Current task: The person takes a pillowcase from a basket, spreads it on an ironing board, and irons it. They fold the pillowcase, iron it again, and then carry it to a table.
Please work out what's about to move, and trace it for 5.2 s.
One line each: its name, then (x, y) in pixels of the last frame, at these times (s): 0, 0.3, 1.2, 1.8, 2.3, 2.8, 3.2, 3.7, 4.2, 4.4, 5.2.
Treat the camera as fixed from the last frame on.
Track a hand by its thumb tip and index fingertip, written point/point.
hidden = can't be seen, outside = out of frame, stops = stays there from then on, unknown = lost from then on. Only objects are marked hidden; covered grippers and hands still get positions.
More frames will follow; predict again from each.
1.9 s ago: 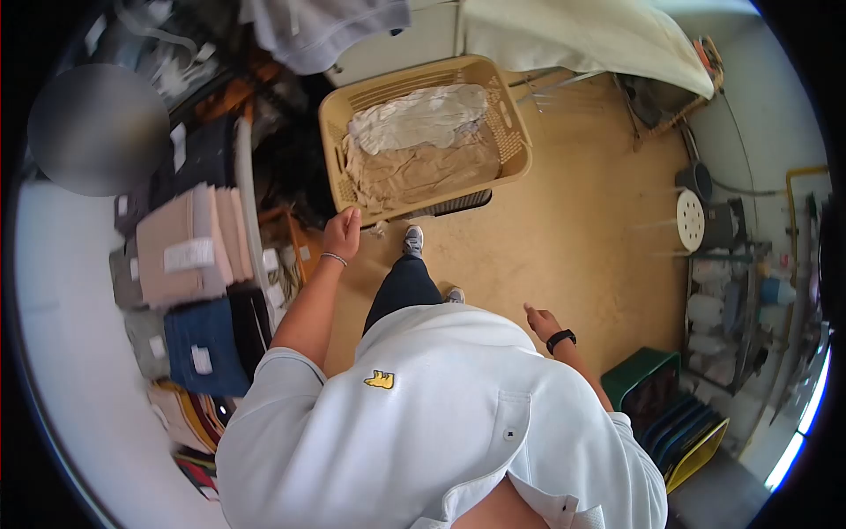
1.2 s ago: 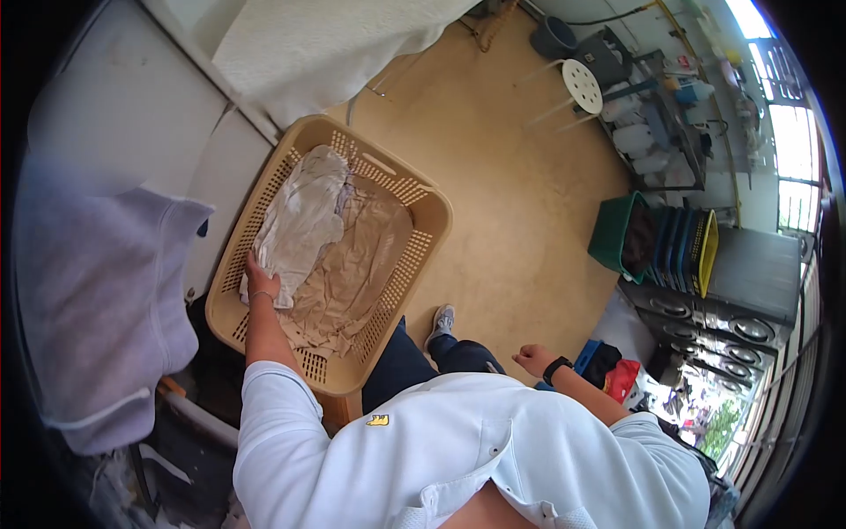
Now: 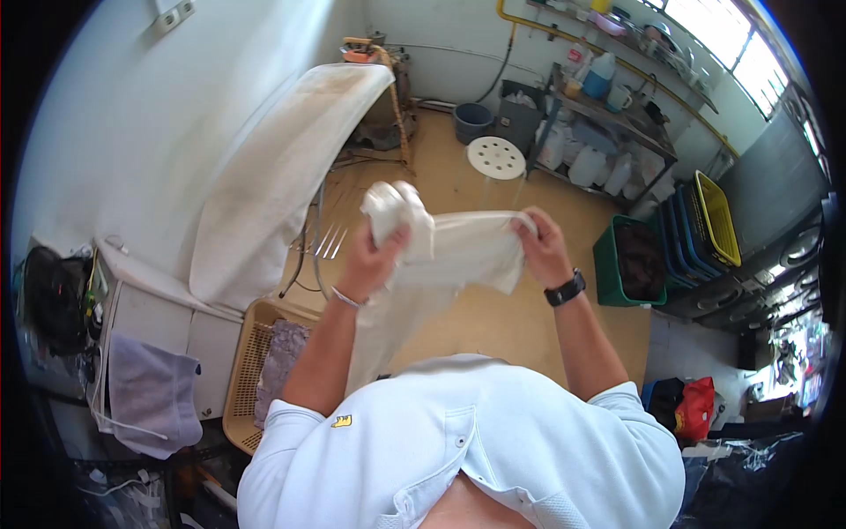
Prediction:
cream white pillowcase: (430, 258) (514, 190) (405, 96) (329, 75) (253, 39) (310, 106) (320, 26) (299, 48) (289, 106) (287, 105) (303, 78)
left hand: (402, 226)/(399, 214) (405, 139)/(394, 152) (272, 100)/(279, 98) (195, 99)/(190, 104) (138, 64)/(134, 58) (332, 205)/(330, 197) (323, 179)/(321, 173) (291, 192)/(281, 191) (286, 190)/(284, 199) (277, 189)/(280, 199) (287, 195)/(285, 201)
right hand: (514, 222)/(512, 226) (635, 177)/(631, 173) (506, 32)/(510, 25) outside outside (382, 99)/(376, 102) outside/(374, 1) outside (349, 97)/(347, 95) (343, 101)/(348, 98) (356, 96)/(358, 94)

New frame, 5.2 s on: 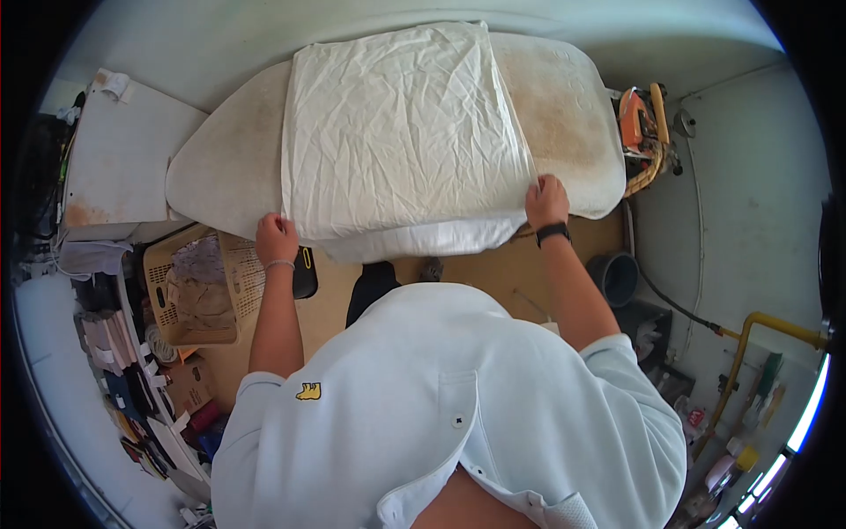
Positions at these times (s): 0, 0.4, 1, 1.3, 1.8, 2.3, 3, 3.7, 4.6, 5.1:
cream white pillowcase: (403, 139) (407, 143) (386, 124) (369, 119) (378, 88) (386, 72) (381, 79) (370, 120) (551, 60) (541, 83)
left hand: (284, 212)/(278, 214) (281, 216)/(274, 222) (280, 194)/(275, 200) (282, 216)/(275, 219) (295, 85)/(287, 95) (289, 61)/(275, 67) (282, 163)/(276, 166) (283, 209)/(272, 201) (318, 192)/(298, 163) (523, 176)/(544, 155)
right hand: (533, 180)/(540, 179) (540, 178)/(547, 183) (531, 160)/(539, 164) (540, 177)/(548, 184) (500, 61)/(510, 65) (508, 37)/(513, 39) (525, 137)/(537, 136) (544, 180)/(549, 179) (524, 182)/(535, 150) (624, 125)/(649, 112)

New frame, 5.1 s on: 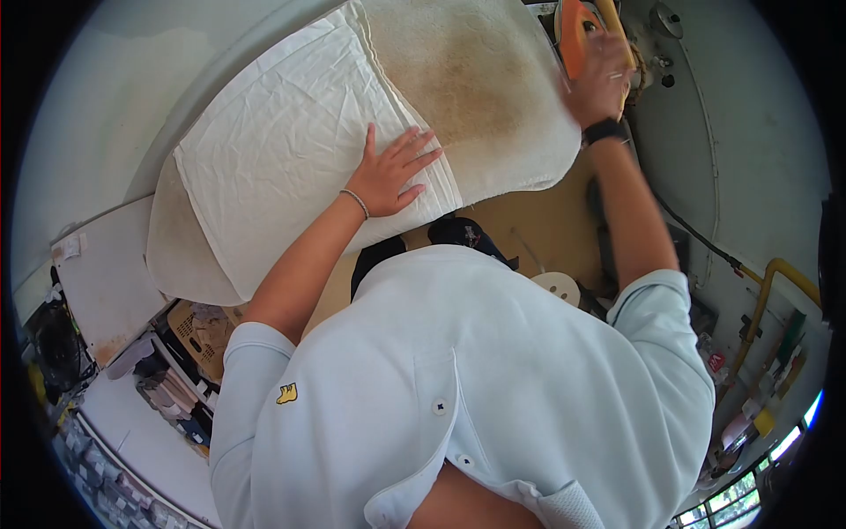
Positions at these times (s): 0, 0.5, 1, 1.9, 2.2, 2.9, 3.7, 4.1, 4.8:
cream white pillowcase: (307, 152) (306, 144) (321, 167) (305, 140) (299, 147) (296, 161) (293, 179) (292, 188) (271, 196)
orange steam iron: (579, 33) (599, 80) (425, 219) (359, 22) (343, 44) (370, 176) (349, 213) (340, 231) (330, 239)
left hand: (420, 182)/(438, 147) (405, 136)/(426, 125) (371, 6)/outside (284, 39)/(279, 39) (258, 58)/(250, 64) (224, 91)/(222, 89) unknown
right hand: (557, 58)/(592, 30) (618, 78)/(620, 76) (415, 236)/(442, 206) outside (319, 27)/(335, 9) (387, 194)/(361, 171) unknown

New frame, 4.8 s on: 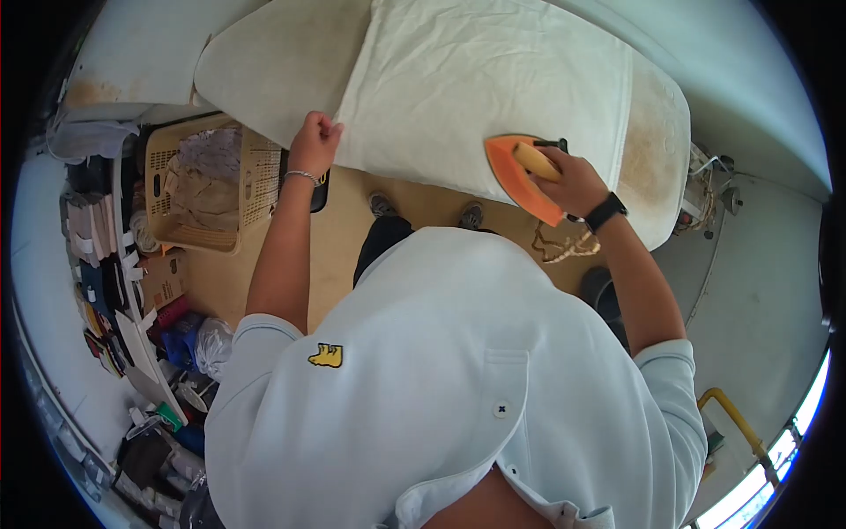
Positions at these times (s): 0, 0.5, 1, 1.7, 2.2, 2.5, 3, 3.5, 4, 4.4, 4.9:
cream white pillowcase: (476, 93) (490, 85) (484, 73) (482, 109) (482, 114) (476, 115) (485, 101) (482, 102) (487, 102) (469, 95) (481, 103)
orange steam iron: (526, 175) (376, 76) (377, 108) (459, 146) (515, 82) (556, 23) (464, 111) outside (412, 19) outside (371, 33)
left hand: (342, 123)/(327, 122) (333, 171)/(322, 165) (310, 170)/(312, 166) (381, 34)/(366, 29) outside outside outside outside outside (361, 70)/(347, 68) (343, 116)/(326, 107)
right hand: (538, 172)/(541, 149) (373, 57)/(394, 47) (383, 99)/(395, 77) (467, 140)/(486, 126) (529, 79)/(524, 59) outside (490, 132)/(469, 115) outside (424, 13)/outside outside (373, 16)/(376, 4)

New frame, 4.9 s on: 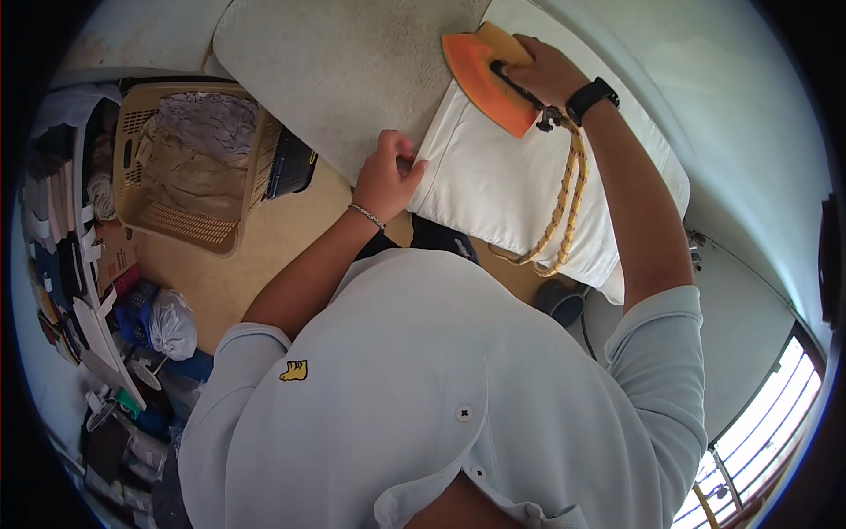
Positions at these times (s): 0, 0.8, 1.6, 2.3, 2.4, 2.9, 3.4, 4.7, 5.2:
orange steam iron: (490, 79) (480, 122) (557, 61) (621, 177) (584, 169) (512, 222) (623, 267) (591, 271) (656, 287)
left hand: (425, 159)/(406, 141) (281, 217)/(273, 206) (290, 220)/(284, 205) (314, 180)/(310, 175) (325, 163)/(322, 155) (371, 175)/(376, 167) (385, 181)/(375, 176) (372, 173)/(354, 185) (345, 186)/(334, 171)
right hand: (507, 65)/(505, 43) (494, 114)/(502, 93) (580, 41)/(581, 46) (637, 161)/(633, 168) (598, 151)/(597, 150) (519, 220)/(529, 211) (647, 259)/(637, 261) (591, 303)/(595, 278) (678, 281)/(664, 290)

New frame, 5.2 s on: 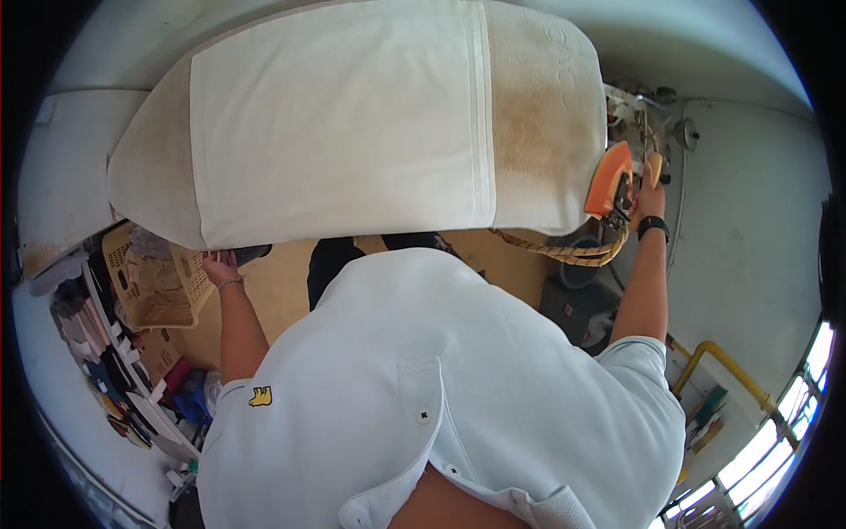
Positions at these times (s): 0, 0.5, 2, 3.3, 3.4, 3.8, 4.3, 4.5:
cream white pillowcase: (341, 122) (339, 128) (350, 155) hidden hidden outside outside (342, 25)
orange steam iron: (617, 183) (633, 123) (637, 138) stops
left hand: (207, 248)/(205, 240) (216, 241)/(215, 235) (257, 333)/(260, 326) unknown
right hand: (644, 157)/(637, 180) (650, 102)/(662, 117) (444, 312)/(442, 295) unknown

